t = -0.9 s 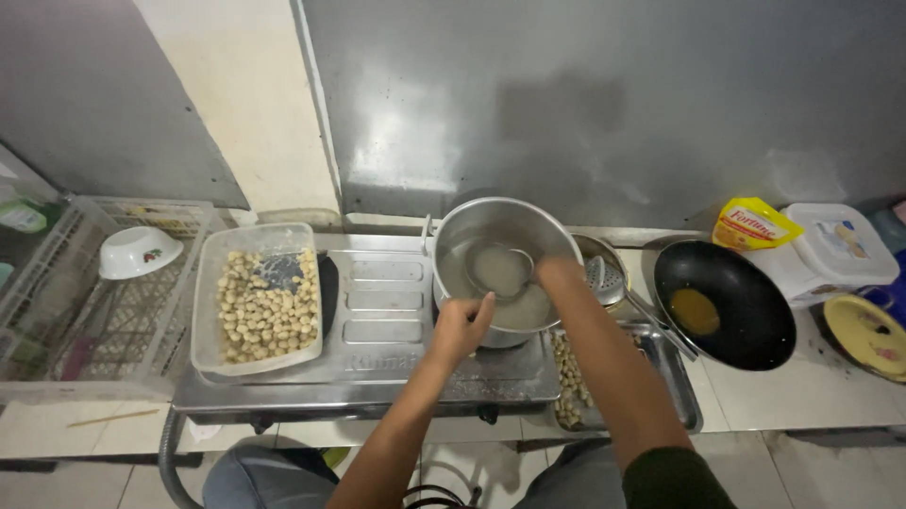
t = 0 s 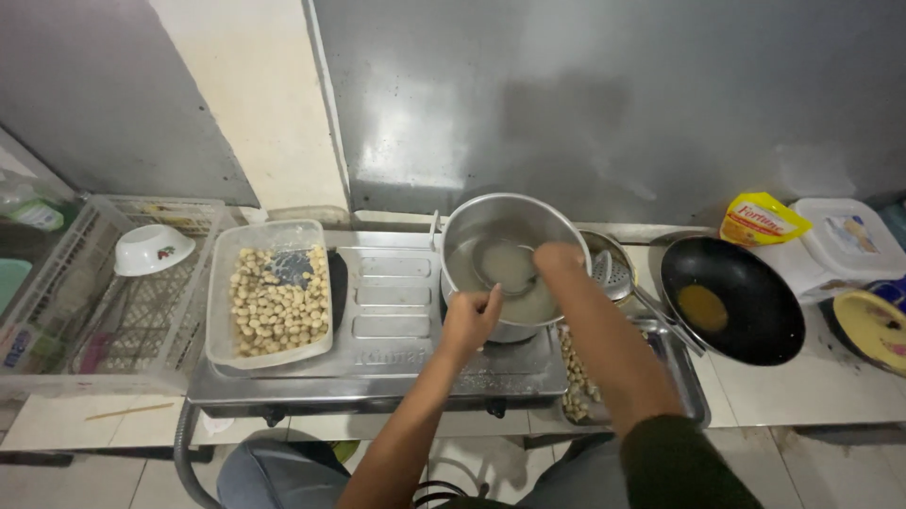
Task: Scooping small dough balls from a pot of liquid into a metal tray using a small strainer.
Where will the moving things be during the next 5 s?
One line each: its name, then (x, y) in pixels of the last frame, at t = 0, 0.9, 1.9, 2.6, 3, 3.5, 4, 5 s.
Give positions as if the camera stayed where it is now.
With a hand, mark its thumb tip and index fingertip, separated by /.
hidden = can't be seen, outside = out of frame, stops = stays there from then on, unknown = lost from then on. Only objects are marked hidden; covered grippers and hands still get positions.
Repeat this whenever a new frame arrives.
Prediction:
small metal strainer: (515, 274) (520, 242) (527, 253) (512, 261) (510, 253) (515, 258) (521, 246) (510, 256)
right hand: (545, 256)/(548, 258) (572, 248)/(575, 244) (556, 289)/(557, 289) (545, 287)/(548, 287) (550, 279)/(548, 278) (549, 290)/(547, 288) (546, 281)/(549, 279) (539, 283)/(538, 277)

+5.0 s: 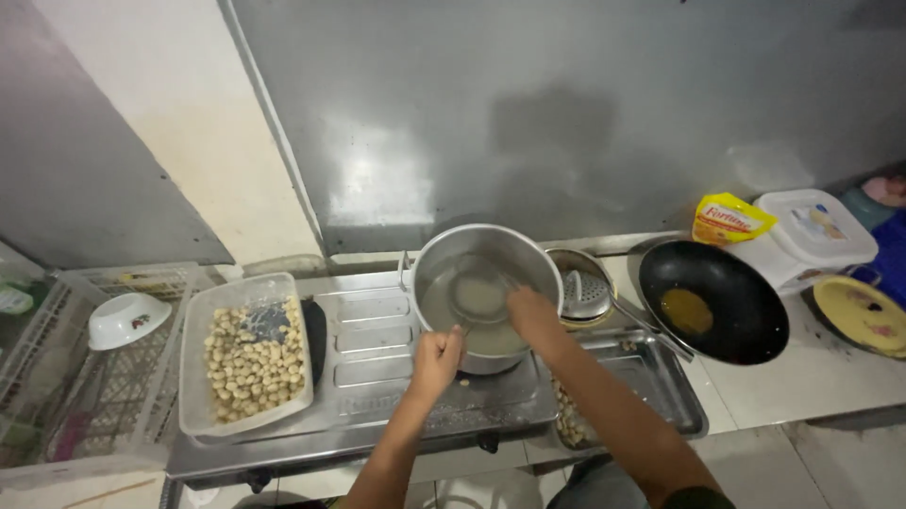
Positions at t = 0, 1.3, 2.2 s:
right hand: (517, 311)/(516, 304) (526, 319)/(530, 318) (533, 319)/(539, 319)

